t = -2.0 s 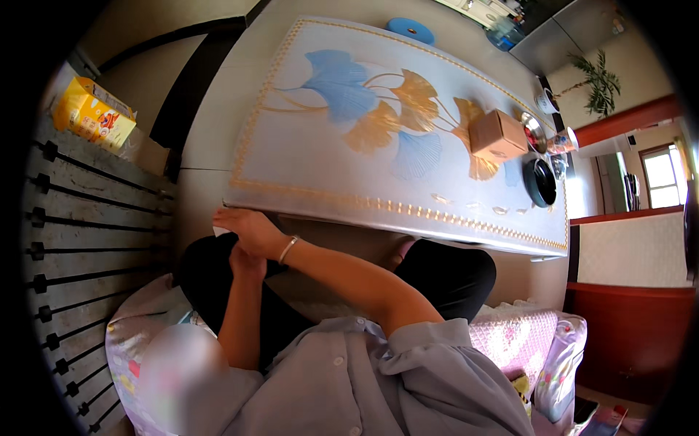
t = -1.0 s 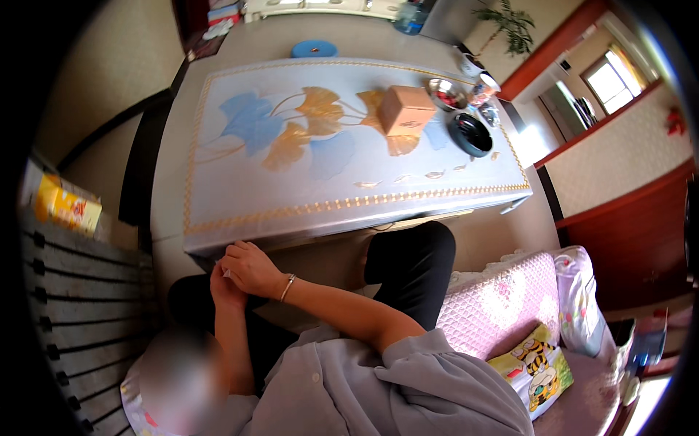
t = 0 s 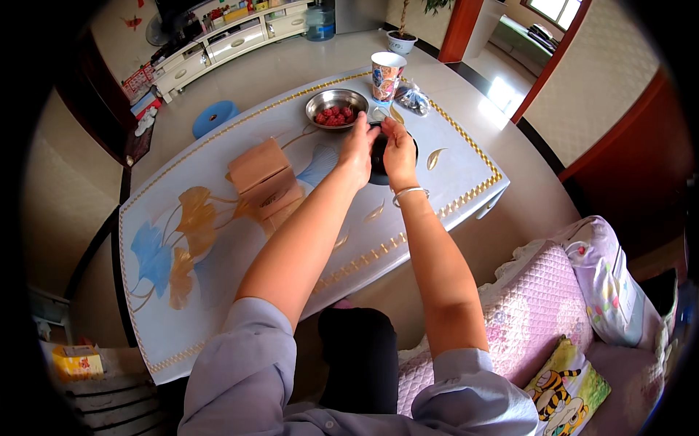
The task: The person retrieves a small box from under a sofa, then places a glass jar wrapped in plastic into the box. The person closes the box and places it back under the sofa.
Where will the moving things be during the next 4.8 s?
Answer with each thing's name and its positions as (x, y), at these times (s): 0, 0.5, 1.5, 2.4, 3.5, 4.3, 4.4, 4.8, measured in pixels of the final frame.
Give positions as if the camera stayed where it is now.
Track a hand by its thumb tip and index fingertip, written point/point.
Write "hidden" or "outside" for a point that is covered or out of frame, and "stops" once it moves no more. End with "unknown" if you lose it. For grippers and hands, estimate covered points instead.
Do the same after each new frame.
small brown cardboard box: (265, 179) (265, 179) (265, 179) (272, 174) (475, 57) (640, 147) (649, 159) (644, 161)
crumpled white tissue: (329, 204) (378, 157) (378, 157) (378, 157) hidden hidden hidden hidden
left hand: (360, 115)/(372, 126) (370, 126)/(355, 125) (306, 214)/(318, 196) (258, 179)/(253, 181) (449, 34)/(413, 45) (641, 131)/(621, 130) (649, 140)/(631, 141) (644, 144)/(633, 149)
right hand: (388, 138)/(385, 121) (399, 153)/(409, 128) (320, 216)/(323, 198) (301, 166)/(313, 166) (529, 82)/(505, 104) (654, 171)/(645, 173) (659, 181)/(651, 183) (651, 176)/(644, 180)

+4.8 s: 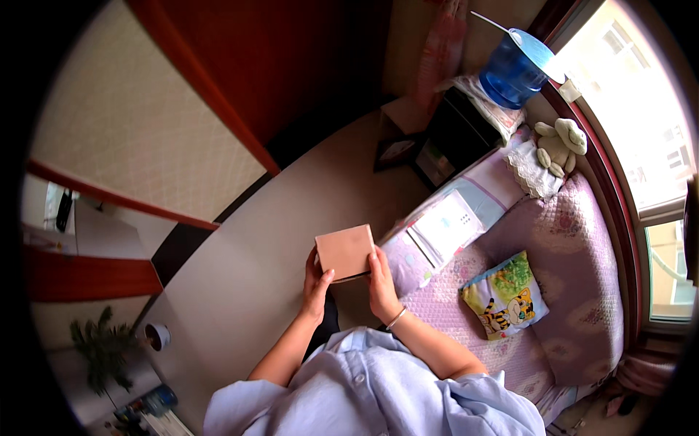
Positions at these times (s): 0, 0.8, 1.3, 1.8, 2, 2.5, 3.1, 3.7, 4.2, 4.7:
small brown cardboard box: (346, 253) (369, 165) (392, 165) (406, 184) (414, 179) (424, 167) hidden hidden hidden hidden
stacked paper cups with bamboo print: hidden hidden hidden hidden hidden (437, 180) (437, 180) (437, 177) (432, 184) (427, 191)
left hand: (331, 272)/(318, 248) (354, 170)/(351, 164) (380, 166)/(378, 165) (402, 176)/(402, 181) (406, 171)/(406, 176) (420, 164)/(419, 169) (420, 160)/(422, 159) (441, 168)/(443, 165) (451, 169)/(450, 168) (448, 177)/(448, 175)
right hand: (373, 255)/(366, 246) (384, 183)/(380, 184) (400, 183)/(397, 183) (416, 186)/(411, 189) (423, 181)/(419, 182) (428, 174)/(428, 174) (433, 165)/(435, 166) (426, 173)/(431, 173) (430, 180)/(438, 177) (427, 192)/(429, 193)

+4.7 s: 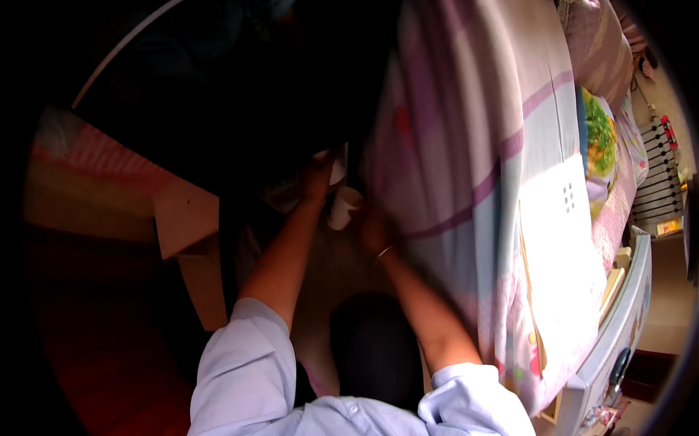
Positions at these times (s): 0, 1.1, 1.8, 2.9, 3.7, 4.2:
stacked paper cups with bamboo print: (344, 207) (425, 284) (369, 251) (401, 259) (376, 258) (338, 276)
stacked paper cups with grass print and red logo: (333, 167) (292, 237) (295, 255) (303, 277) (283, 266) (297, 269)
left hand: (329, 154)/(321, 153) (247, 229)/(281, 203) (259, 268)/(277, 214) (241, 266)/(309, 241) (243, 285)/(235, 232) (272, 277)/(306, 253)
right hand: (351, 213)/(353, 207) (425, 350)/(450, 314) (340, 297)/(356, 250) (439, 269)/(402, 245) (413, 293)/(409, 230) (321, 318)/(387, 244)

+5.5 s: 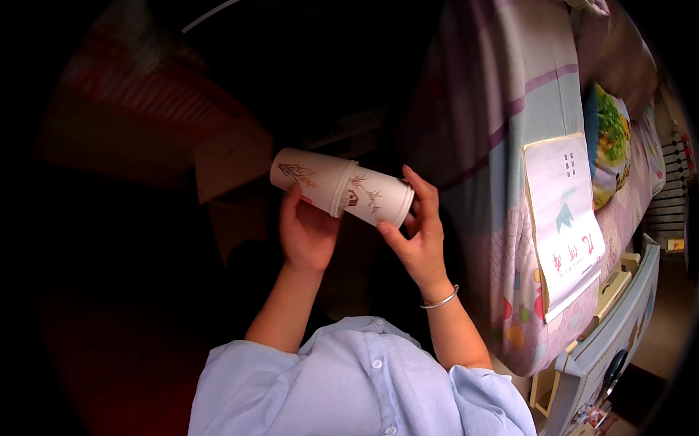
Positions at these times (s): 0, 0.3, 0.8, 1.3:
stacked paper cups with bamboo print: (378, 198) (413, 176) (410, 176) (392, 190)
stacked paper cups with grass print and red logo: (313, 180) (322, 192) (369, 236) (361, 219)
left hand: (293, 184)/(314, 164) (296, 188)/(321, 172) (361, 243)/(368, 220) (359, 232)/(345, 197)
right hand: (378, 225)/(408, 171) (449, 189)/(413, 176) (424, 194)/(398, 179) (403, 203)/(376, 191)

